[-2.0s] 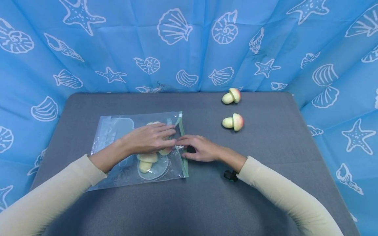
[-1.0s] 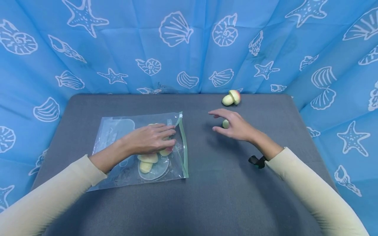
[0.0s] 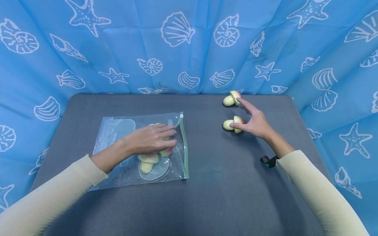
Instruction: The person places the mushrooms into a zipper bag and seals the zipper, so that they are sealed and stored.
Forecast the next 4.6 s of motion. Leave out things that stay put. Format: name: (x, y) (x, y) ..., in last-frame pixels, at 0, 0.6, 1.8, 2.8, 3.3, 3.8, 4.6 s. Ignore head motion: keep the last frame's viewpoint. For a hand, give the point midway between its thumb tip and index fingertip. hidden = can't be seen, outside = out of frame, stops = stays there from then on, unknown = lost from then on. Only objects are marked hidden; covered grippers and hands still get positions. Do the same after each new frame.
toy mushroom with red-tipped cap: (234, 125) (234, 125) (235, 125) (224, 126) (213, 130) (201, 134) (187, 148)
right hand: (238, 112) (240, 120) (239, 124) (228, 126) (217, 129) (204, 134) (190, 148)

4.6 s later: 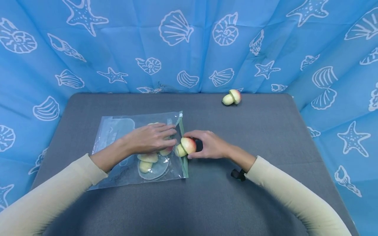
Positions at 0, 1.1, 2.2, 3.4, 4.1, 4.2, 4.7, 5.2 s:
toy mushroom with red-tipped cap: (186, 147) (179, 156) (166, 163) stops
right hand: (189, 147) (188, 152) (182, 159) (183, 158) (197, 131) (201, 126) (218, 105) (229, 95)

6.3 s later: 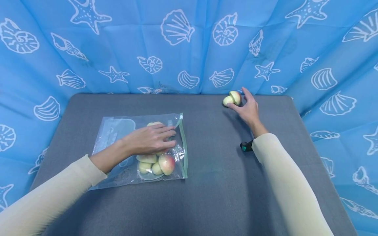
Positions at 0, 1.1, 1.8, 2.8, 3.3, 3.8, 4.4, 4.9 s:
toy mushroom with red-tipped cap: (233, 99) (231, 97) (232, 98) (227, 102) (226, 105) (221, 108) (215, 112) (208, 117)
right hand: (239, 95) (239, 96) (239, 97) (234, 99) (232, 103) (227, 106) (221, 110) (213, 115)

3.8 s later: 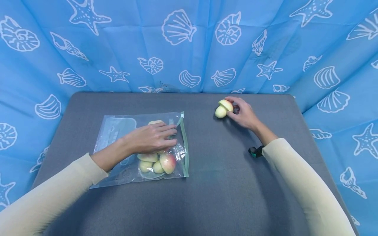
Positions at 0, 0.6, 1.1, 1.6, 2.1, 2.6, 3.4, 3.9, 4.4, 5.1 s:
toy mushroom with red-tipped cap: (224, 108) (218, 113) (211, 118) (204, 126) (198, 133) (189, 141) (183, 145) (181, 148) (179, 148) (176, 141)
right hand: (230, 106) (224, 111) (217, 116) (209, 123) (202, 130) (193, 139) (185, 141) (186, 146) (185, 148) (184, 142)

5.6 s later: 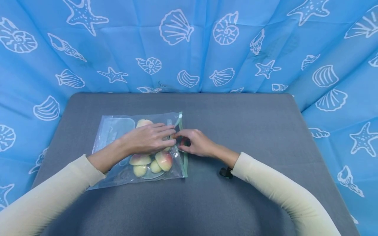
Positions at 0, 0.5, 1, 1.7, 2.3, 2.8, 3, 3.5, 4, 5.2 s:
left hand: (175, 142) (174, 144) (174, 143) (177, 139) (181, 137) (185, 133) (185, 120) (181, 101) (182, 102) (183, 111)
right hand: (180, 143) (178, 144) (186, 135) (187, 124) (187, 121) (187, 121) (186, 121) (185, 121) (186, 121) (185, 116)

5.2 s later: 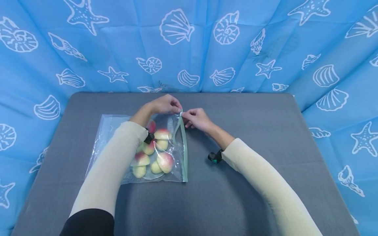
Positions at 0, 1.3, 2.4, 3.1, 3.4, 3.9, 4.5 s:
right hand: (185, 116) (186, 118) (186, 128) (186, 136) (187, 139) (187, 144) (188, 151)

